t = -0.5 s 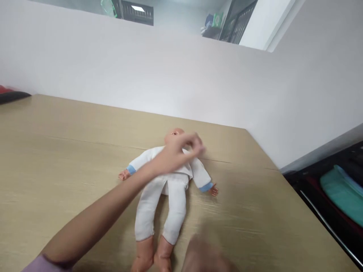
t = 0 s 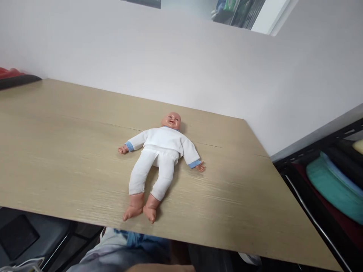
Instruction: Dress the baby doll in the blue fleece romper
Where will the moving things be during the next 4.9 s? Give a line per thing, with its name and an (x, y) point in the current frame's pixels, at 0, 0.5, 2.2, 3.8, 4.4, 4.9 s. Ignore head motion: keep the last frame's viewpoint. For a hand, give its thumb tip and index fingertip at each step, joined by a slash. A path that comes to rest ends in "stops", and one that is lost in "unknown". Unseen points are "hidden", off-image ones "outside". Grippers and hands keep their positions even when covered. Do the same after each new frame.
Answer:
blue fleece romper: (145, 243) (149, 266) (136, 244) (145, 222) (147, 224) (152, 216)

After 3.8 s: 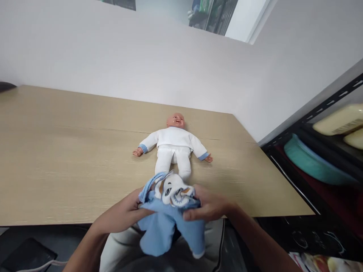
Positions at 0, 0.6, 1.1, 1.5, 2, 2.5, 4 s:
blue fleece romper: (170, 214) (174, 214) (175, 207) (174, 216) (172, 214) (174, 209) (175, 201)
left hand: (159, 209)/(163, 195) (178, 196)/(177, 191) (161, 195)/(171, 191) (166, 219)/(175, 198) (160, 207)/(164, 200) (160, 202)/(165, 195) (159, 188)/(164, 177)

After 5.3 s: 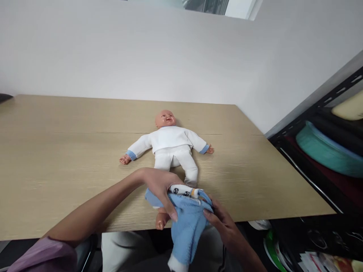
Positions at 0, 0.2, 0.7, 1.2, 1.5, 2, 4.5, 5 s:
blue fleece romper: (184, 215) (187, 212) (188, 205) (187, 173) (184, 167) (185, 170) (180, 156) (185, 158)
left hand: (178, 223)/(179, 210) (184, 205)/(183, 202) (185, 193)/(184, 191) (182, 160)/(182, 159) (179, 152)/(178, 154) (186, 167)/(185, 157) (173, 145)/(174, 135) (181, 152)/(182, 142)
right hand: (202, 212)/(194, 197) (201, 207)/(196, 201) (203, 189)/(198, 191) (198, 154)/(197, 158) (190, 147)/(189, 150) (192, 148)/(189, 148) (192, 156)/(191, 151) unknown

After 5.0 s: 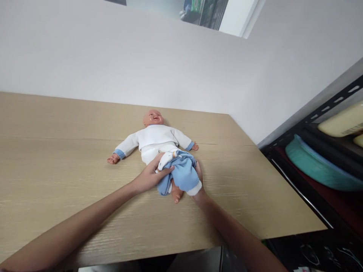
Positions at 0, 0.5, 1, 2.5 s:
left hand: (175, 166)/(177, 154) (168, 159)/(168, 154) (166, 165)/(167, 163) (170, 175)/(165, 165)

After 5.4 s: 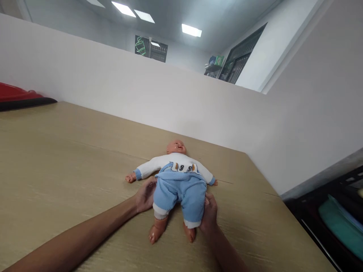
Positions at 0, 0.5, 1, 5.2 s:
left hand: (163, 180)/(170, 178) (164, 172)/(171, 170) (166, 170)/(164, 172) (162, 175)/(160, 174)

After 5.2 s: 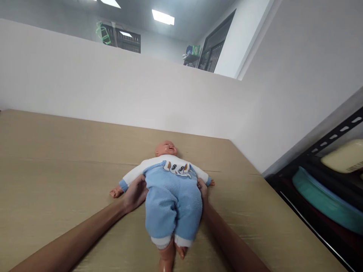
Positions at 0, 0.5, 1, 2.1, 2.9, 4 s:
baby doll in white clothes: (172, 177) (168, 178) (168, 178) (165, 177) (164, 179) (161, 179)
blue fleece romper: (174, 198) (169, 197) (168, 198) (162, 198) (163, 198) (165, 200)
left hand: (151, 181)/(148, 180) (148, 169)/(148, 173) (146, 168)/(149, 170) (139, 175)/(143, 172) (141, 157)/(140, 162) (125, 183)/(136, 178)

